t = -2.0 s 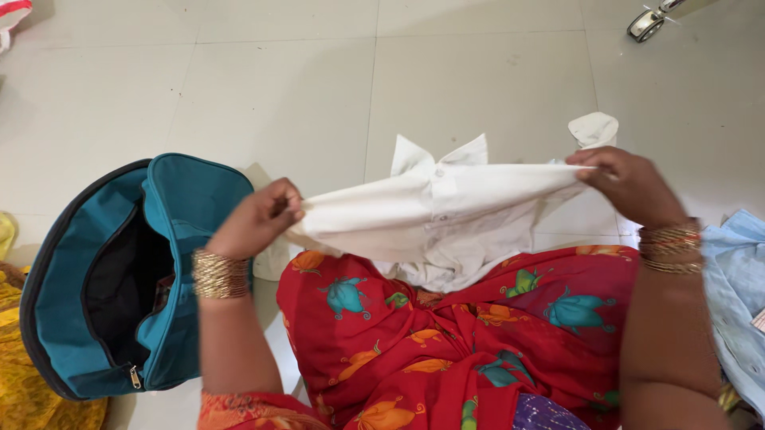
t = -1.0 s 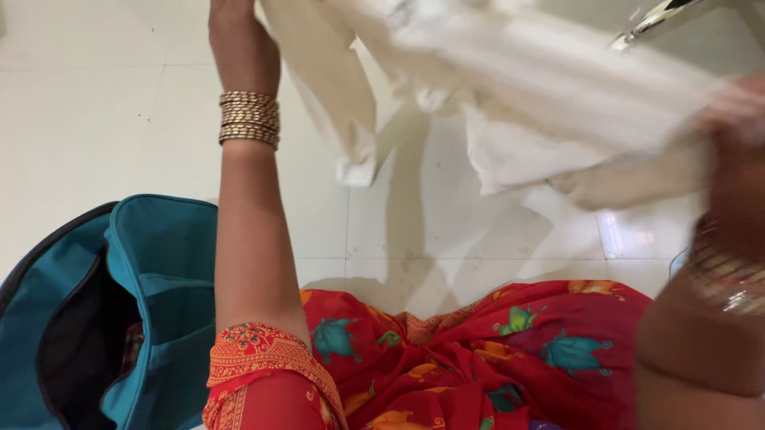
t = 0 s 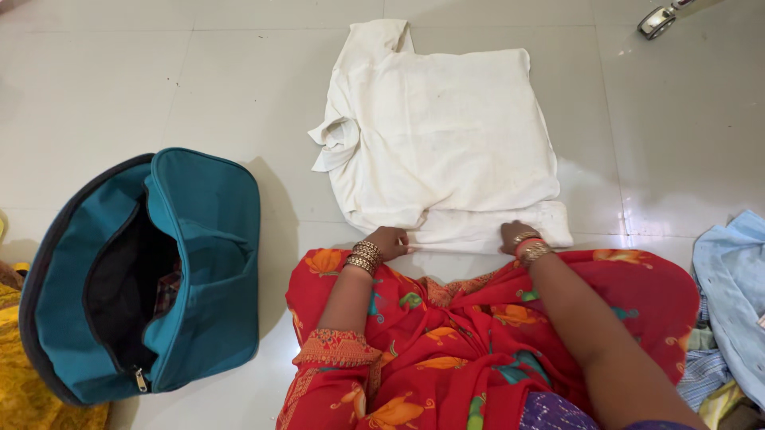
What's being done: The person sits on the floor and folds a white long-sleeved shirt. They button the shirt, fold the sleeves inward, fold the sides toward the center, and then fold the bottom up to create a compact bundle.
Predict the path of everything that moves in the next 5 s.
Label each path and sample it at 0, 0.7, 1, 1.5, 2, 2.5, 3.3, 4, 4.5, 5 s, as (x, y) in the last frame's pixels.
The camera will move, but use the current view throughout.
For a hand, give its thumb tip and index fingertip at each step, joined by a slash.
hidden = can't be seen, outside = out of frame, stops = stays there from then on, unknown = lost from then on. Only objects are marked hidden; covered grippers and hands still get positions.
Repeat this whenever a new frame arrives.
left hand: (409, 252)/(403, 244) (359, 225)/(360, 220) (245, 275)/(246, 269) (357, 218)/(346, 205) (378, 225)/(381, 212) (386, 218)/(388, 201) (420, 251)/(411, 247) (399, 249)/(392, 242) (361, 198)/(354, 192) (357, 173)/(346, 158)
right hand: (503, 250)/(508, 235) (493, 199)/(494, 189) (534, 206)/(562, 205) (537, 196)/(544, 195) (536, 198)/(542, 191) (543, 201)/(547, 193) (554, 205)/(556, 202) (559, 208)/(567, 202) (524, 196)/(534, 186) (521, 198)/(532, 187)

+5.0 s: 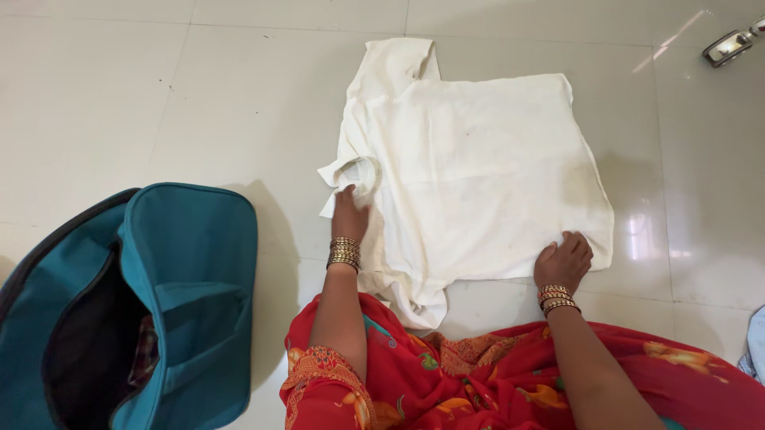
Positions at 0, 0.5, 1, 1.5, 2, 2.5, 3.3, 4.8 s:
white long-sleeved shirt: (472, 177) (464, 179) (461, 178) (460, 178) (456, 183) (457, 189) (458, 197) (456, 191)
left hand: (365, 205)/(352, 188) (347, 198)/(331, 182) (354, 200)/(334, 181) (406, 227)/(373, 193) (395, 292)/(370, 234) (418, 278)/(383, 228) (418, 295)/(385, 235) (421, 279)/(410, 266)
right hand: (552, 245)/(566, 232) (551, 246)/(565, 233) (549, 246)/(562, 235) (547, 247)/(563, 234) (520, 256)/(562, 237) (462, 264)/(470, 236) (557, 241)/(593, 227) outside

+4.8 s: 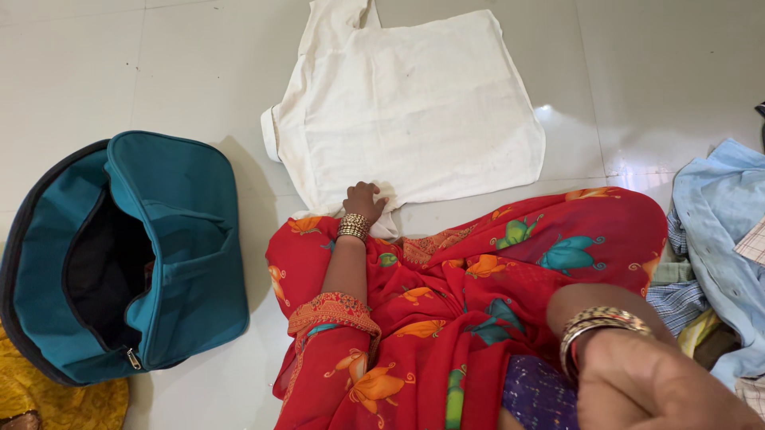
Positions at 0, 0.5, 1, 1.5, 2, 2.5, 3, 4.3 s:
left hand: (386, 201)/(376, 192) (389, 205)/(379, 195) (395, 215)/(386, 196) (385, 212)/(382, 201) (383, 207)/(381, 198) (388, 214)/(385, 203) (388, 222)/(391, 212) (358, 151)/(366, 147)
right hand: outside (531, 136)/(537, 129) (531, 169)/(532, 173) (524, 178)/(526, 179) (524, 176)/(526, 174) (519, 178)/(525, 170) (531, 185)/(537, 178) (520, 123)/(520, 121)

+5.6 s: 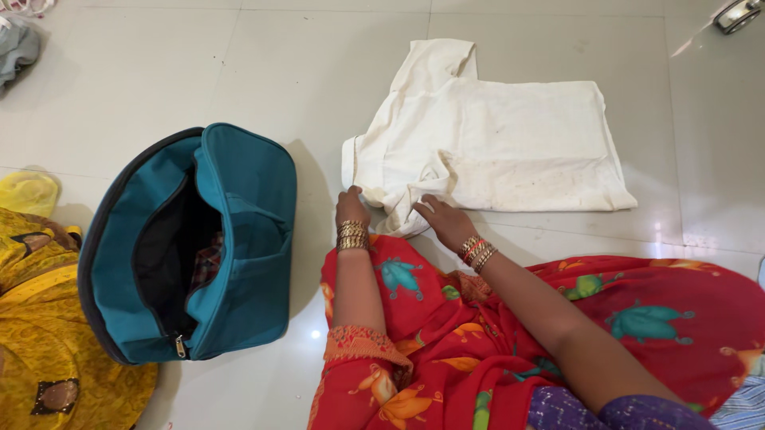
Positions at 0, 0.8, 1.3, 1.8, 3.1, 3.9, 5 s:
white long-sleeved shirt: (484, 146) (462, 149) (481, 146) (478, 145) (485, 153) stops
left hand: (359, 206)/(360, 191) (371, 210)/(373, 190) (377, 200)/(376, 192) (367, 188)/(364, 194) (365, 202)/(358, 195) (403, 190)/(407, 177) (394, 200)/(395, 200)
right hand: (436, 219)/(418, 205) (489, 21)/(493, 1) unknown

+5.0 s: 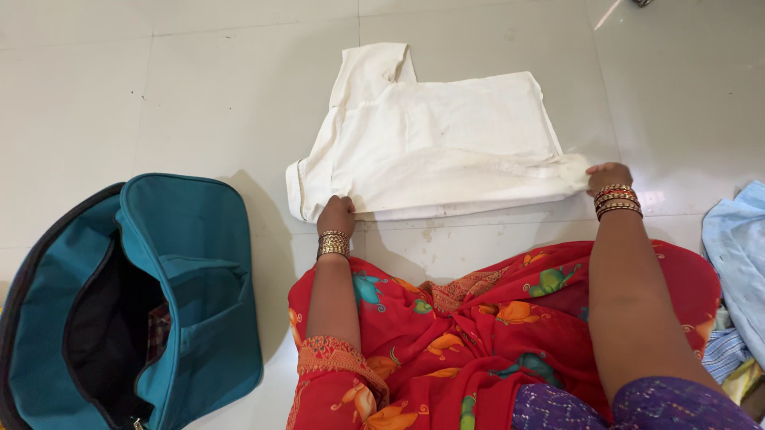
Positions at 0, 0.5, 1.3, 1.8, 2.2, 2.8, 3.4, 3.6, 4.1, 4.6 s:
left hand: (351, 212)/(351, 212) (350, 198)/(349, 196) (319, 198)/(316, 200) (325, 218)/(316, 203) (322, 226)/(317, 218) (346, 221)/(346, 205) (359, 228)/(346, 204) (351, 219)/(351, 207) (345, 225)/(346, 213) (321, 222)/(320, 219)
right hand: (587, 184)/(583, 176) (576, 163)/(574, 154) (570, 185)/(569, 181) (496, 194)/(514, 174) (512, 198)/(524, 179) (512, 201)/(530, 178) stops

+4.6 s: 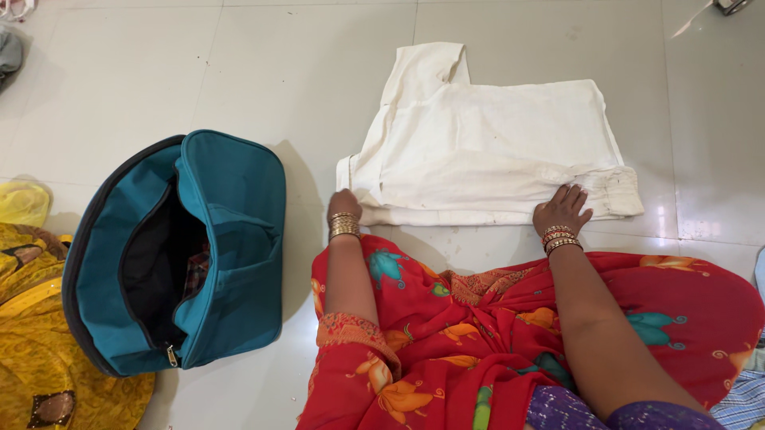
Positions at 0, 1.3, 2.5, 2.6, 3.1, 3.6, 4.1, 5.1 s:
white long-sleeved shirt: (482, 153) (471, 160) (473, 162) (472, 160) (472, 165) stops
left hand: (352, 202)/(351, 199) (410, 216)/(398, 204) (410, 211)/(407, 209) (409, 217)/(408, 216) (411, 226)/(412, 223) (440, 231)/(437, 187) (440, 239)/(431, 186) (450, 245)/(434, 190)
right hand: (547, 204)/(570, 183) (537, 207)/(557, 190) (494, 212)/(492, 209) (497, 214)/(495, 213) (496, 236)/(491, 230) (564, 210)/(583, 199) (557, 215)/(586, 196) (555, 185)/(580, 166)

